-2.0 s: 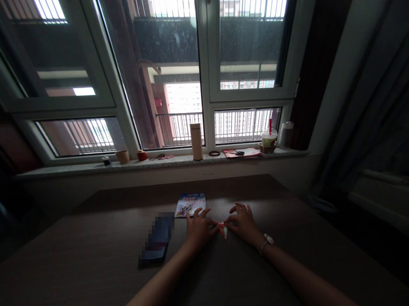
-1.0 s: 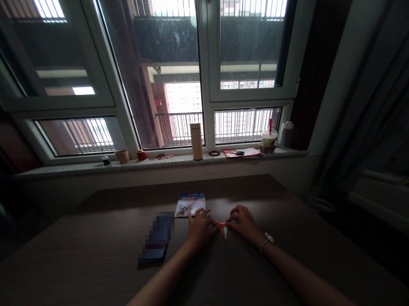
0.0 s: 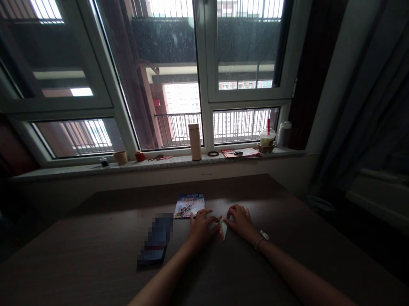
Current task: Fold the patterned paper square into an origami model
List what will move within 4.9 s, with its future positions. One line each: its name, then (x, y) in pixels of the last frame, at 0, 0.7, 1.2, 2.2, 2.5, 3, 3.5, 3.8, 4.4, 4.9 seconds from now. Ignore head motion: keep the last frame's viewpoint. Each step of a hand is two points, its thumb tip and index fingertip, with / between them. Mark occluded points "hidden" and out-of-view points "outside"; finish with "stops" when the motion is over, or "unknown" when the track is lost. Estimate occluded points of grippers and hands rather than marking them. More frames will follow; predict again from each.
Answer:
right hand: (225, 218)/(227, 218) (225, 224)/(223, 218) (225, 224)/(222, 219) (225, 221)/(224, 219) (228, 221)/(227, 220) (230, 226)/(225, 225) (228, 228)/(226, 228) (228, 229)/(226, 228) (227, 229)/(225, 228) (226, 229)/(224, 225)

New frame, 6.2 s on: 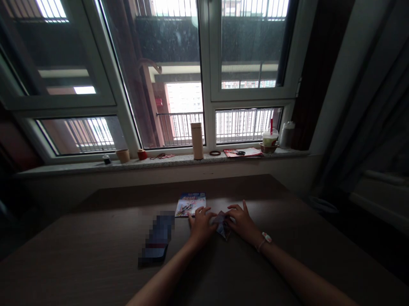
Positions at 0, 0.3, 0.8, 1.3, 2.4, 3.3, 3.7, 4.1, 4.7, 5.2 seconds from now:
left hand: (216, 223)/(218, 219) (215, 221)/(216, 221) (217, 221)/(216, 221) (215, 224)/(217, 217) (215, 223)/(217, 220) (216, 222)/(217, 222) (216, 222)/(217, 222) (224, 231)/(216, 221) stops

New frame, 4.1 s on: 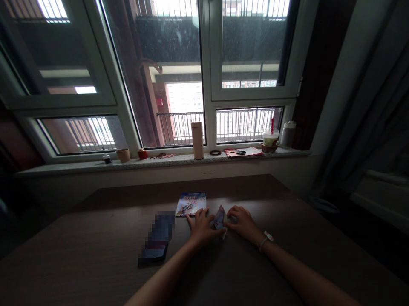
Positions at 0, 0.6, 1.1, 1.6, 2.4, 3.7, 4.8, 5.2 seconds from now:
patterned origami paper: (220, 221) (220, 220) (221, 220) (221, 220) (220, 221) (222, 231) stops
left hand: (224, 230)/(216, 220) (222, 230)/(216, 218) (223, 231)/(216, 218) (223, 231)/(216, 218) (224, 232)/(217, 219) (220, 218)/(220, 219) (217, 216)/(218, 217) (216, 215)/(218, 216)

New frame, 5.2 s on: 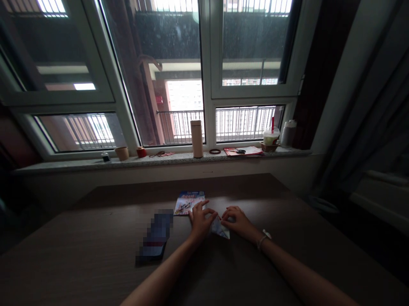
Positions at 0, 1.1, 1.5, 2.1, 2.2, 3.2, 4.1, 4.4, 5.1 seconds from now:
patterned origami paper: (220, 228) (222, 229) (221, 229) (217, 224) (218, 224) (224, 217) (223, 221) stops
left hand: (214, 214)/(216, 216) (218, 216)/(219, 215) (217, 215)/(219, 215) (213, 209)/(214, 210) (212, 210)/(214, 210) (213, 220)/(217, 216) (217, 220)/(217, 217) stops
right hand: (222, 223)/(222, 222) (222, 218)/(222, 219) (222, 219)/(222, 221) (224, 219)/(223, 219) (225, 219)/(224, 219) (231, 213)/(230, 214) (228, 219)/(227, 219) stops

